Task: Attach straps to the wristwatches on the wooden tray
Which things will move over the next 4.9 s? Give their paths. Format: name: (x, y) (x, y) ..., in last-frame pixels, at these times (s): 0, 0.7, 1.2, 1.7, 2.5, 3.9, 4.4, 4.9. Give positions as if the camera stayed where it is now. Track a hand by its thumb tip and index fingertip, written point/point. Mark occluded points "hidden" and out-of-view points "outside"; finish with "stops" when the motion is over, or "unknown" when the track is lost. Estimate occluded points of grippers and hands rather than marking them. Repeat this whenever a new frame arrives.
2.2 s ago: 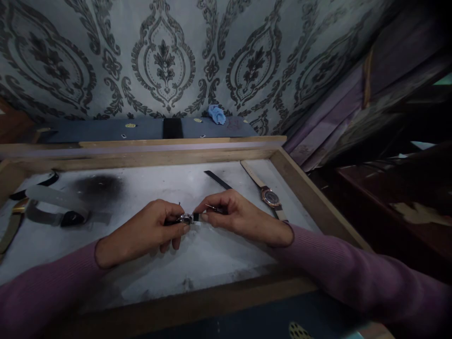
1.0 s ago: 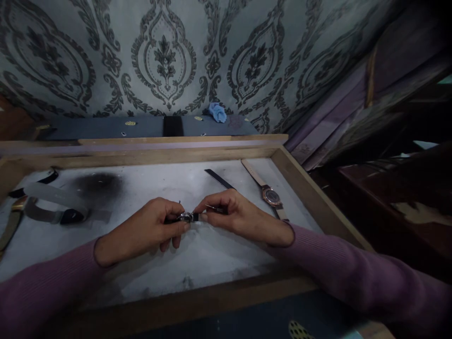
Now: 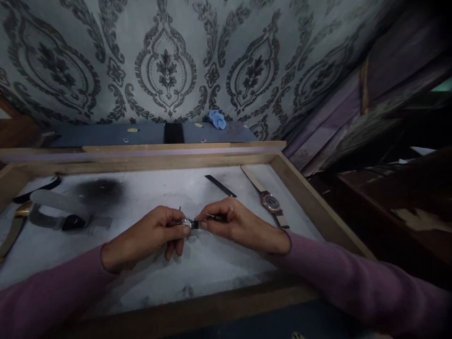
black buckle strap with beige lining: (197, 224) (196, 220) (195, 220) (208, 233) (207, 232) stops
left hand: (196, 230)/(187, 240) (199, 228)/(192, 230) stops
right hand: (197, 225)/(194, 231) (193, 229)/(204, 229) (192, 229)/(203, 231) (205, 206)/(200, 211) (202, 207)/(208, 217) (200, 217)/(206, 228) (198, 219)/(201, 229) (198, 219)/(202, 231)

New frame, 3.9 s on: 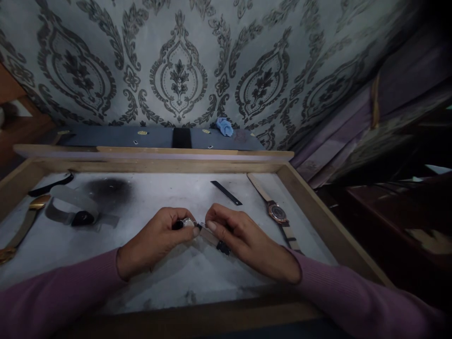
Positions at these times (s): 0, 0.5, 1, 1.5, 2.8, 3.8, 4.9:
right hand: (207, 222)/(212, 234) (205, 224)/(207, 234) (205, 224)/(208, 236) (205, 225)/(211, 239) (204, 229)/(210, 246) (207, 219)/(208, 232) (229, 197)/(224, 189)

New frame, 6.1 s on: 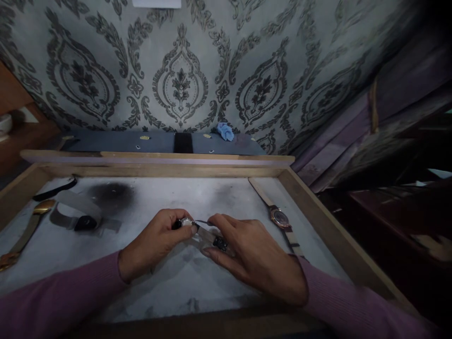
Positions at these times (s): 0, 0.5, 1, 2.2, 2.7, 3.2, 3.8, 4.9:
flat black cutter blade: (204, 223) (204, 225) (204, 224) (216, 194) (211, 200) stops
right hand: (207, 250)/(211, 235) (209, 240)/(214, 239) (208, 240)/(215, 240) (223, 201)/(219, 205) (211, 186)/(206, 187) (207, 180)/(204, 183) (208, 185)/(205, 187) (206, 220)/(209, 224)

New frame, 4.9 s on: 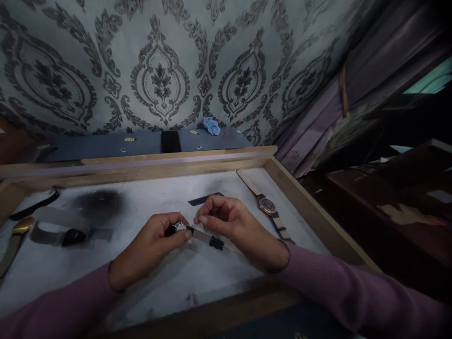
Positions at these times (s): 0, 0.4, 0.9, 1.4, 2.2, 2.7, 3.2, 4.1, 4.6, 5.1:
small silver watch case: (181, 227) (166, 210) (156, 198) (157, 199) (167, 217) (169, 221) (172, 225) (174, 233) stops
black buckle strap with beige lining: (206, 238) (191, 221) (181, 205) (181, 207) (193, 232) (195, 239) (195, 242) (196, 253) (197, 250) (196, 249)
left hand: (194, 231)/(191, 239) (182, 213)/(177, 221) (170, 199)/(167, 208) (170, 202)/(165, 212) (185, 223)/(178, 229) (185, 229)/(180, 233) (186, 234)/(181, 238) (184, 244)/(185, 247) (185, 241)/(180, 245) (185, 241)/(179, 245)
right hand: (196, 219)/(200, 221) (209, 209)/(205, 210) (183, 206)/(182, 210) (182, 207)/(179, 213) (187, 213)/(185, 211) (190, 222)/(186, 209) (190, 225)/(188, 211) (195, 234)/(183, 218) (189, 226)/(186, 211) (187, 228)/(186, 214)

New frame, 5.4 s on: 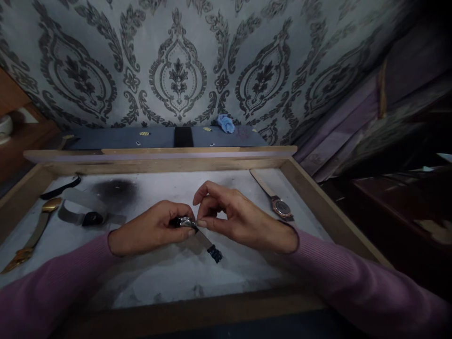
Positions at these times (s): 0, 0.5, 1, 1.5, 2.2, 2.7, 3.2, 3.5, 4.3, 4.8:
small silver watch case: (186, 221) (187, 225) (187, 221) (182, 212) (179, 203) (183, 205) (184, 206) (183, 205) (180, 207) (179, 208)
black buckle strap with beige lining: (206, 242) (207, 248) (209, 244) (208, 229) (195, 207) (195, 205) (194, 207) (195, 207) (195, 212) (201, 218)
left hand: (197, 233)/(191, 237) (199, 237)/(193, 240) (199, 232)/(193, 236) (197, 219)/(195, 224) (195, 204)/(191, 216) (193, 202)/(188, 208) (194, 203)/(190, 213) (196, 206)/(189, 211) (196, 210)/(190, 216) (193, 212)/(189, 217)
right hand: (198, 223)/(198, 210) (202, 227)/(196, 215) (197, 224)/(196, 215) (195, 203)/(197, 206) (195, 209)/(192, 213) (195, 206)/(193, 211) (196, 209)/(192, 215) (195, 211)/(191, 216) (195, 214)/(197, 209) (210, 188)/(208, 195)

